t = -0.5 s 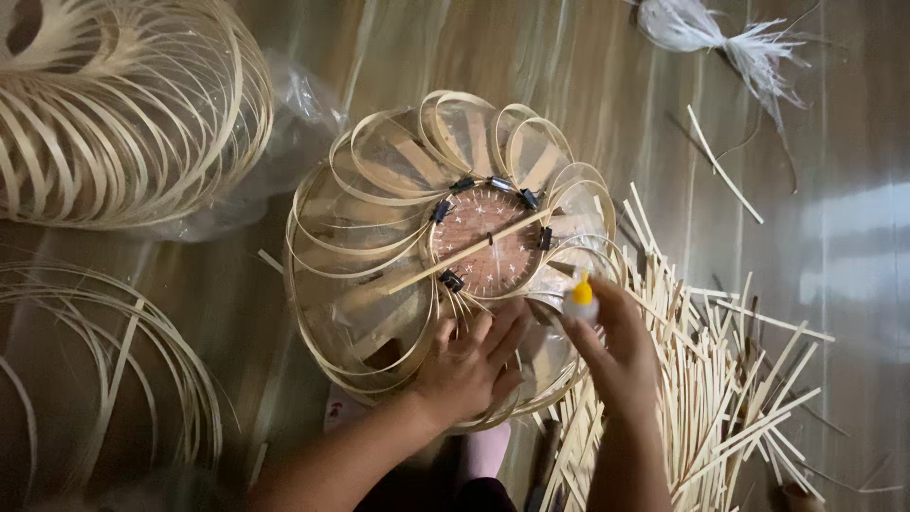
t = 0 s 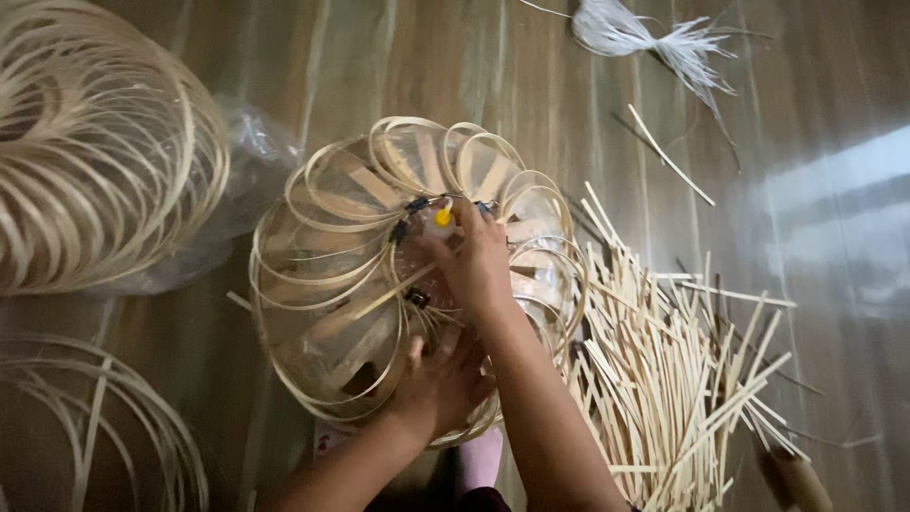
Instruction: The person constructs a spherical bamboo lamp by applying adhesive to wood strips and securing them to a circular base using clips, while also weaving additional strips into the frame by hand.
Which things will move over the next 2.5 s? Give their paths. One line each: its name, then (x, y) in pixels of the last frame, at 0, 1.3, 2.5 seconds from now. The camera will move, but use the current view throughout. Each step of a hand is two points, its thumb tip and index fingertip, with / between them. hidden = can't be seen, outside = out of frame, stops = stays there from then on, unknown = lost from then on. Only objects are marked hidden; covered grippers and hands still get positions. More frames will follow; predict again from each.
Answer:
small white glue bottle with yellow cap: (441, 223) (458, 232) (458, 232)
right hand: (426, 243)/(450, 211) (497, 317)/(494, 310) (522, 384)/(528, 364)

